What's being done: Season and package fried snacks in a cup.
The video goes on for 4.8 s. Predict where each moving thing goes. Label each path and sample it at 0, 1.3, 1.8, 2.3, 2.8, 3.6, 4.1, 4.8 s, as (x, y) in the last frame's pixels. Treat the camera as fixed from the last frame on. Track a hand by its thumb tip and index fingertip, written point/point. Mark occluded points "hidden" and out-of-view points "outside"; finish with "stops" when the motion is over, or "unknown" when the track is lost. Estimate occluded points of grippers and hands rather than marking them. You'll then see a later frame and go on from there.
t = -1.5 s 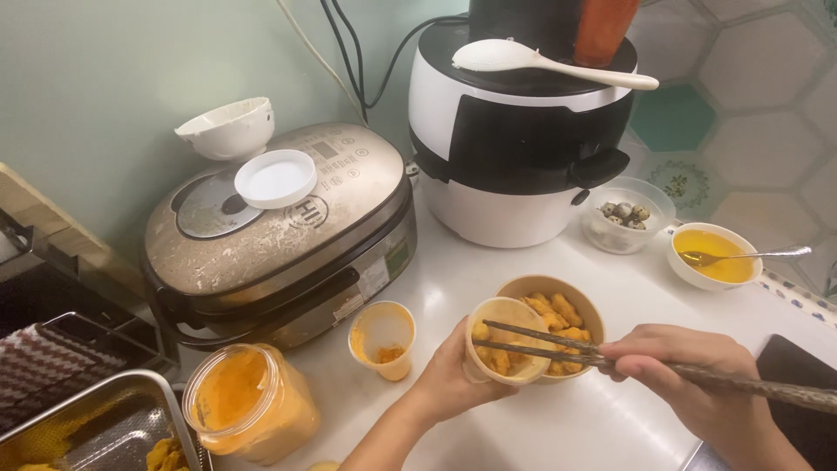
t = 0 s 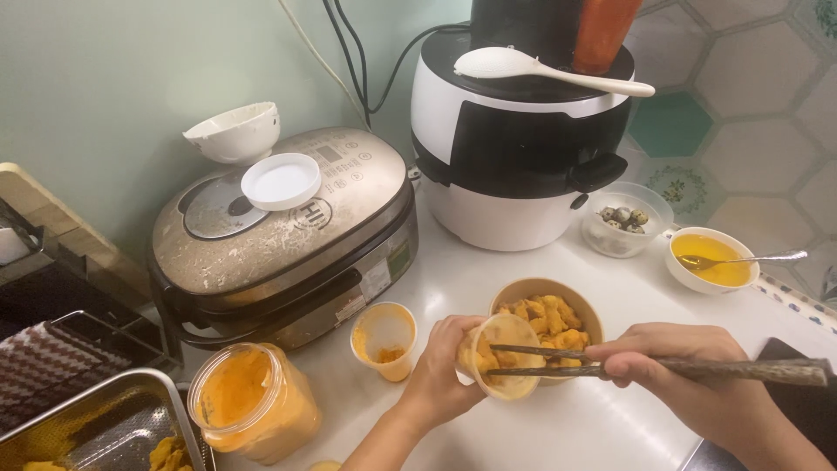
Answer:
clear plastic shaker cup: (501, 356) (492, 339) (483, 340) (486, 340) (485, 346) (467, 339) (491, 356) (494, 358)
pair of dark chopsticks: (660, 366) (655, 341) (679, 293) (671, 295) (689, 302) (680, 309) (633, 372) (614, 394)
left hand: (499, 383)/(488, 323) (509, 376)/(484, 323) (491, 378)/(472, 324) (494, 377)/(477, 324) (498, 378)/(476, 326) (474, 373)/(450, 321) (499, 384)/(484, 327) (505, 402)/(497, 336)
right hand: (610, 370)/(601, 356) (643, 332)/(616, 342) (651, 271)/(645, 280) (638, 276)/(631, 288) (675, 275)/(654, 284) (695, 270)/(672, 271) (587, 360)/(585, 362) (565, 438)/(560, 405)

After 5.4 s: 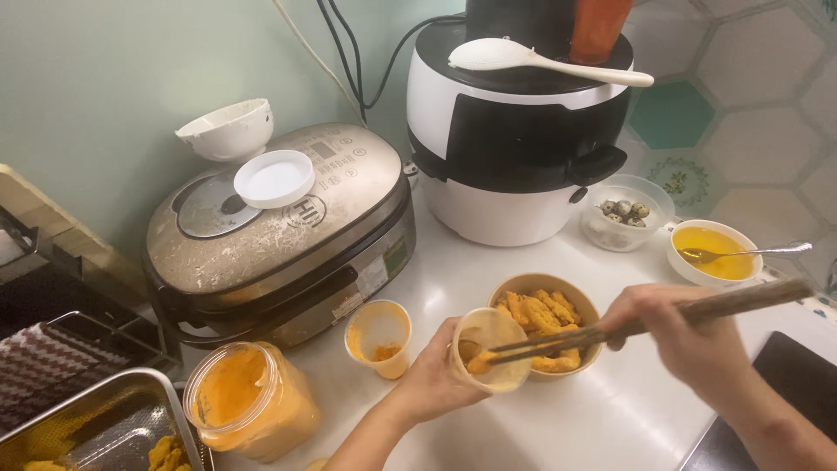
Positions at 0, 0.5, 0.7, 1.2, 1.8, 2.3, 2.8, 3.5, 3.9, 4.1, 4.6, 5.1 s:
clear plastic shaker cup: (488, 351) (482, 347) (488, 355) (498, 355) (483, 353) (504, 364) (465, 343) (509, 371) (493, 351) (501, 353) (476, 347) (486, 340)
pair of dark chopsticks: (647, 322) (680, 302) (670, 320) (590, 346) (704, 315) (585, 403) (681, 338) (591, 390) (642, 329) (653, 328) (706, 283) (681, 280)
left hand: (502, 391)/(487, 327) (493, 383)/(469, 320) (498, 390)/(479, 325) (502, 371)/(477, 321) (500, 372)/(468, 323) (516, 392)/(495, 333) (479, 370)/(446, 319) (519, 396)/(494, 332) (506, 388)/(480, 325) (515, 390)/(488, 329) (491, 378)/(460, 324) (493, 377)/(462, 319)
right hand: (620, 311)/(603, 339) (676, 272)/(664, 274) (687, 276)/(656, 297) (555, 332)/(541, 341) (713, 287)/(696, 299) (546, 427)/(539, 395) (657, 320)/(638, 330) (542, 405)/(543, 391) (688, 287)/(649, 319) (700, 289)/(657, 320) (700, 247)/(686, 255) (709, 240)/(672, 260)

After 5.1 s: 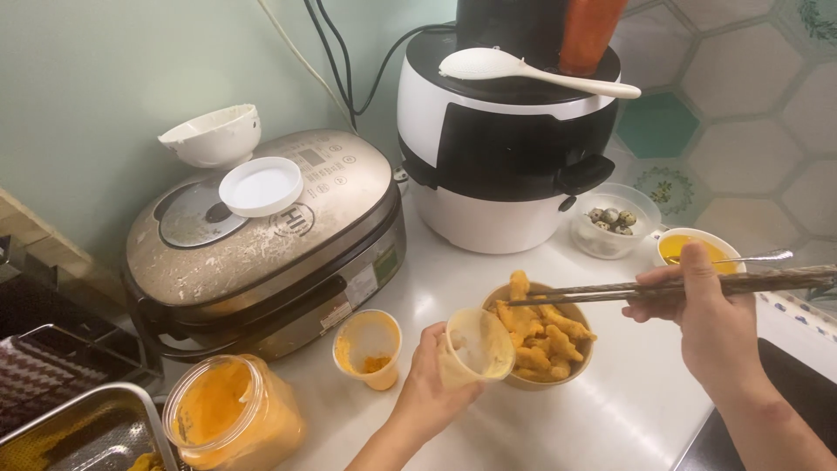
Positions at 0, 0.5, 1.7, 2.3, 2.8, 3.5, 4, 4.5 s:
clear plastic shaker cup: (475, 348) (477, 343) (467, 344) (484, 335) (458, 337) (474, 344) (467, 351) (480, 358)
pair of dark chopsticks: (667, 288) (616, 302) (661, 300) (553, 369) (657, 320) (673, 282) (683, 323) (658, 311)
left hand: (482, 386)/(451, 327) (485, 379)/(459, 323) (476, 379)/(451, 326) (502, 370)/(468, 311) (484, 363)/(444, 318) (487, 382)/(460, 325) (482, 391)/(453, 334) (497, 398)/(471, 338)
right hand: (693, 248)/(657, 267) (596, 284)/(586, 289) (663, 272)/(631, 293) (605, 437)/(587, 401) (670, 298)/(643, 306) (718, 246)/(670, 270) (663, 299)/(652, 311) (674, 277)/(647, 281)

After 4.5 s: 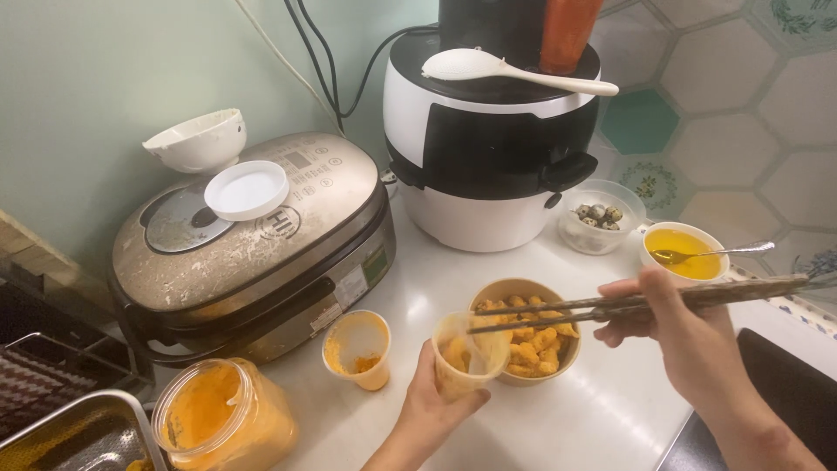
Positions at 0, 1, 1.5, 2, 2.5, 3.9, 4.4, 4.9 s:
clear plastic shaker cup: (469, 355) (459, 348) (389, 470) outside outside outside outside outside
pair of dark chopsticks: (641, 304) (590, 270) (553, 309) outside outside outside outside (121, 437)
left hand: (486, 394)/(460, 335) (479, 370)/(461, 325) outside/(395, 436) outside outside outside outside outside
right hand: (654, 269)/(630, 274) (570, 292)/(580, 293) (579, 233)/(548, 260) outside outside outside (224, 446)/(249, 455) (224, 355)/(229, 364)

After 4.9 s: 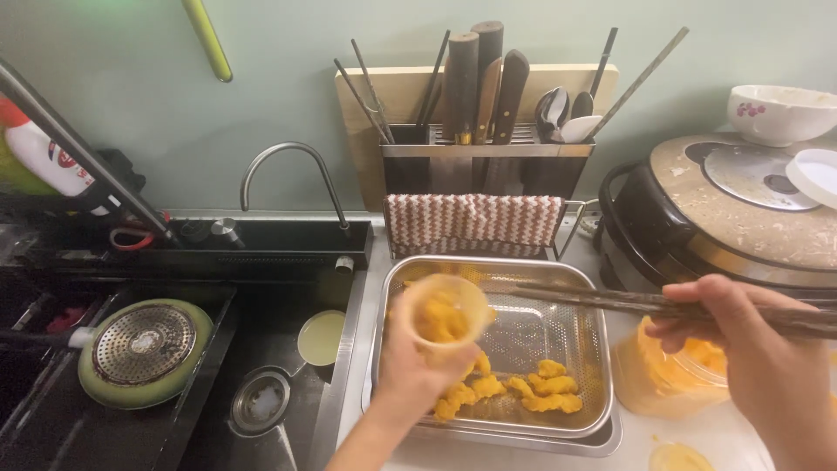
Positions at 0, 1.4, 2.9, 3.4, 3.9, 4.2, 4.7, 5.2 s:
clear plastic shaker cup: (443, 315) (401, 309) (456, 337) (505, 341) (598, 362) (601, 356) (609, 360) (624, 378)
pair of dark chopsticks: (667, 306) (556, 374) (643, 292) (567, 418) (590, 397) stops
small plastic spoon: (757, 360) (757, 360) (757, 360) (757, 360) (757, 360) (740, 364) (735, 362) (734, 353)
left hand: (478, 351)/(441, 284) (428, 338)/(387, 275) (488, 375)/(449, 298) (543, 389)/(497, 293) (640, 406)/(589, 322) (638, 396)/(590, 315) (647, 398)/(592, 313) (662, 424)/(614, 340)
right hand: (704, 291)/(670, 297) (524, 385)/(517, 372) (703, 259)/(650, 283) (556, 463)/(511, 379) (719, 373)/(732, 347) (702, 362)/(685, 354) (722, 366)/(703, 358) (783, 346)/(747, 344)

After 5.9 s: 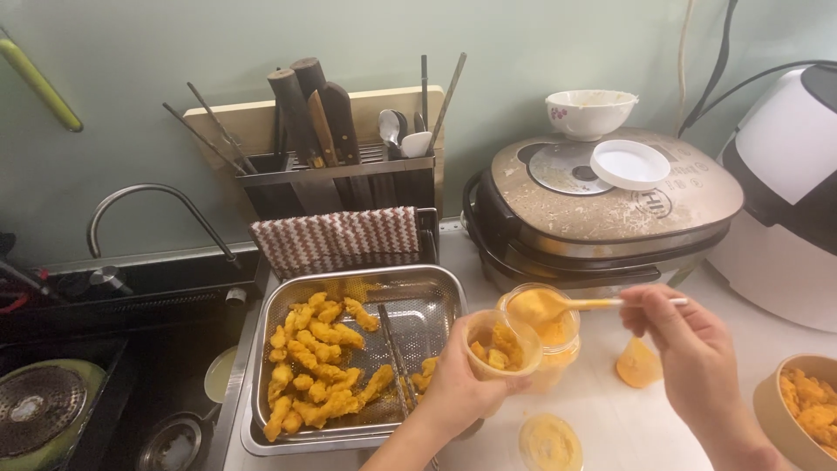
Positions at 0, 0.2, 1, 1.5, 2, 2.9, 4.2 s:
clear plastic shaker cup: (500, 353) (503, 356) (500, 360) (469, 348) (464, 347) (479, 357) (544, 423)
small plastic spoon: (588, 304) (562, 324) (577, 313) (554, 323) (556, 318) (554, 327) (554, 327)
round clear cup lid: (551, 444) (551, 444) (551, 444) (551, 444) (551, 444) (551, 444) (556, 420)
left hand: (529, 380)/(498, 319) (530, 380)/(500, 320) (526, 373)/(496, 319) (495, 368)/(466, 314) (490, 367)/(459, 313) (507, 378)/(475, 318) (533, 469)/(529, 398)
right hand: (659, 297)/(628, 297) (612, 327)/(586, 325) (637, 317)/(612, 313) (567, 314)/(556, 317) (584, 306)/(570, 307) (573, 338)/(607, 293) (552, 424)/(553, 377)

